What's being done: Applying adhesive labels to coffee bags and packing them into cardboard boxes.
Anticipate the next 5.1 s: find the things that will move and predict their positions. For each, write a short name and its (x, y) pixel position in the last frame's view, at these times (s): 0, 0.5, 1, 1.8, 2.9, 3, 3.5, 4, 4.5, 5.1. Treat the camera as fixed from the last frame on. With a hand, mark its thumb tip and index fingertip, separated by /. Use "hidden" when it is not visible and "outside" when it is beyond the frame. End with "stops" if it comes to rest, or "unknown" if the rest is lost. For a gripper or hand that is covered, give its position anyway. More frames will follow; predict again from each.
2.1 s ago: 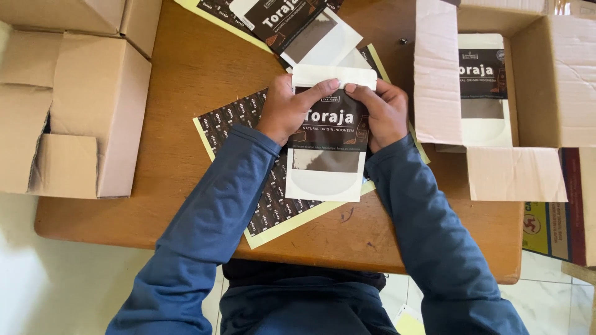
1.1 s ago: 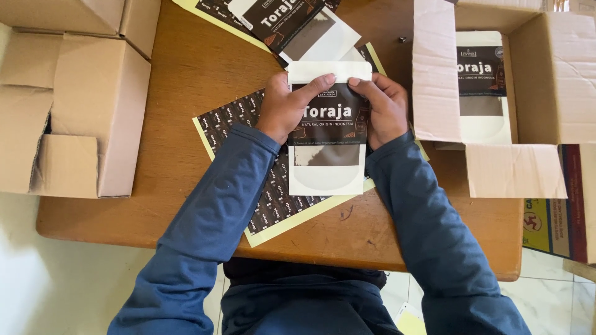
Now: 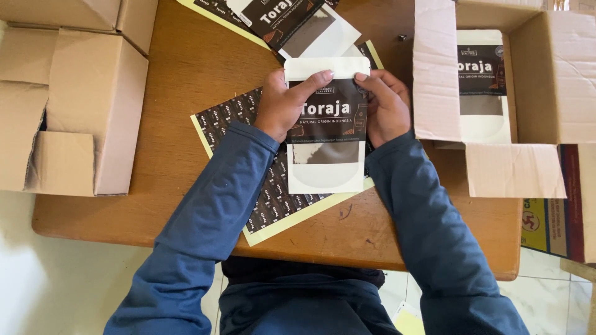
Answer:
white Toraja coffee pouch: (327, 125) (323, 88) (319, 72) (316, 79) (327, 127) (327, 127) (325, 125) (325, 127) (329, 129) (331, 134)
left hand: (339, 73)/(325, 79) (307, 47)/(305, 33) (324, 68)/(314, 49) (317, 53)/(315, 51) (331, 81)/(323, 74) (330, 80)/(327, 74) (326, 79)/(323, 73) (328, 80)/(326, 74) (339, 77)/(330, 87) (342, 85)/(332, 94)
right hand: (357, 76)/(359, 80) (379, 71)/(363, 64) (345, 87)/(341, 57) (355, 81)/(357, 106) (358, 81)/(365, 94) (360, 80)/(365, 86) (362, 77)/(368, 103) (356, 79)/(364, 104) (349, 80)/(350, 91) (344, 87)/(351, 95)

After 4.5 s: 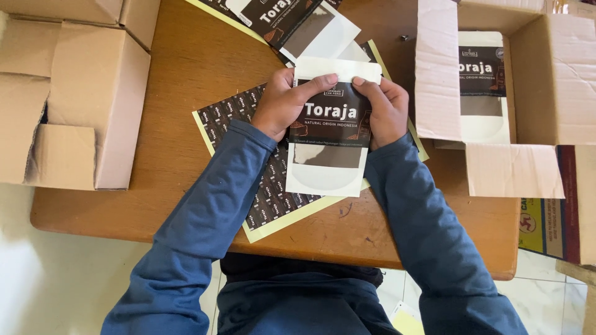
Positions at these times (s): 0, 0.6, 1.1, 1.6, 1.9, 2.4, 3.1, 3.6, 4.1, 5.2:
left hand: (341, 75)/(333, 85) (344, 83)/(334, 92) (345, 84)/(336, 94) (345, 87)/(334, 97) (345, 85)/(334, 95) (341, 84)/(336, 88) (334, 79)/(334, 80) (331, 73)/(325, 83) (327, 69)/(310, 83) (325, 66)/(314, 93)
right hand: (351, 78)/(351, 89) (346, 85)/(352, 94) (342, 87)/(349, 93) (341, 88)/(349, 91) (340, 85)/(349, 91) (344, 86)/(352, 91) (351, 84)/(354, 85) (353, 82)/(355, 83) (353, 82)/(355, 81) (372, 65)/(361, 95)

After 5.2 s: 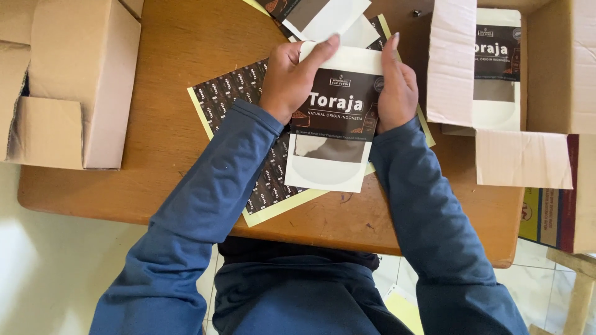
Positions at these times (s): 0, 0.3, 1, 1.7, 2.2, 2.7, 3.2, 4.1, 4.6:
white Toraja coffee pouch: (334, 117) (337, 109) (339, 105) (342, 93) (344, 81) (347, 76) (343, 74) (345, 82) (344, 85)
left hand: (335, 39)/(321, 69) (348, 55)/(342, 46) (337, 42)/(313, 60) (320, 23)/(298, 69) (350, 56)/(336, 49) (317, 27)/(321, 38) (314, 24)/(329, 37) (341, 49)/(340, 58) (341, 53)/(341, 56)
right hand: (385, 40)/(371, 73) (355, 62)/(354, 61) (393, 40)/(374, 51) (378, 42)/(363, 51) (365, 51)/(363, 40) (398, 39)/(389, 34) (385, 45)/(374, 36) (381, 47)/(379, 43) (368, 58)/(363, 48)

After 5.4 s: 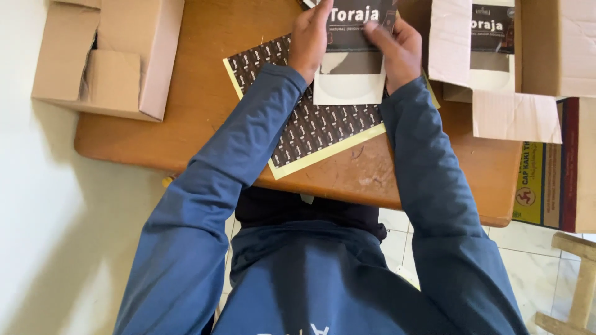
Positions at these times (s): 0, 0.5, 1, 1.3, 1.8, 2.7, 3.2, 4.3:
white Toraja coffee pouch: (353, 39) (360, 29) (367, 15) (367, 0) outside (369, 0) outside outside
left hand: outside/(338, 24) (362, 21)/(354, 23) (361, 12)/(357, 15) (365, 14)/(357, 15) outside/(350, 13) outside/(348, 25) outside/(351, 18) outside/(361, 17)
right hand: (373, 22)/(369, 15) (388, 13)/(377, 9) (379, 16)/(375, 14) (377, 6)/(375, 10) outside/(375, 12) (374, 22)/(376, 27) (382, 1)/(379, 16) (375, 15)/(378, 19)

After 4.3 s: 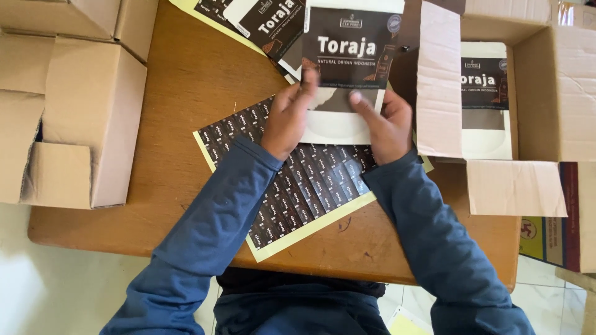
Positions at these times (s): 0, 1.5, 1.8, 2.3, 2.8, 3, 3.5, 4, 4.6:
white Toraja coffee pouch: (346, 71) (341, 58) (345, 53) (344, 50) (348, 43) (345, 40) (346, 37) (354, 39) (359, 49)
left hand: (326, 78)/(337, 93) (345, 97)/(335, 101) (330, 85)/(331, 105) (334, 87)/(325, 109) (344, 102)/(332, 100) (332, 88)/(332, 95) (346, 104)/(329, 90) (326, 85)/(333, 92) (332, 94)/(340, 97)
right hand: (353, 88)/(356, 89) (342, 98)/(352, 95) (362, 85)/(358, 89) (345, 93)/(351, 95) (376, 84)/(364, 88) (353, 96)/(358, 92) (367, 89)/(360, 90) (365, 87)/(363, 87) (358, 96)/(365, 89)

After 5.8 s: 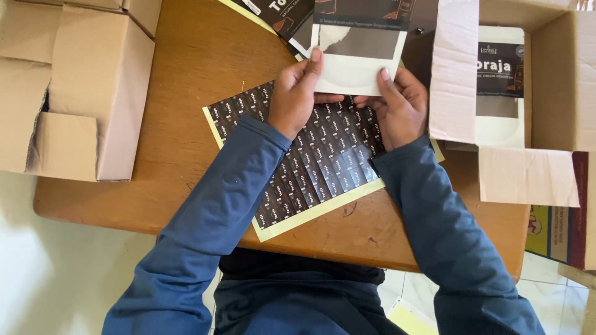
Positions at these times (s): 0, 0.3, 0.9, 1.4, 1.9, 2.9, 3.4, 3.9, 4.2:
white Toraja coffee pouch: (362, 14) (363, 21) (349, 33) (362, 43) (359, 47) (367, 38) (354, 25) (363, 17) (365, 16)
left hand: (323, 58)/(339, 63) (350, 80)/(345, 70) (347, 74)/(337, 60) (335, 65)/(333, 85) (350, 76)/(339, 92) (359, 91)/(349, 72) (328, 51)/(338, 70) (350, 78)/(338, 73) (325, 54)/(338, 70)
right hand: (382, 72)/(373, 64) (368, 78)/(373, 64) (373, 78)/(367, 71) (386, 72)/(375, 63) (374, 75)/(369, 69) (395, 62)/(374, 67) (360, 82)/(365, 78) (358, 84)/(368, 77) (364, 80)/(370, 77)

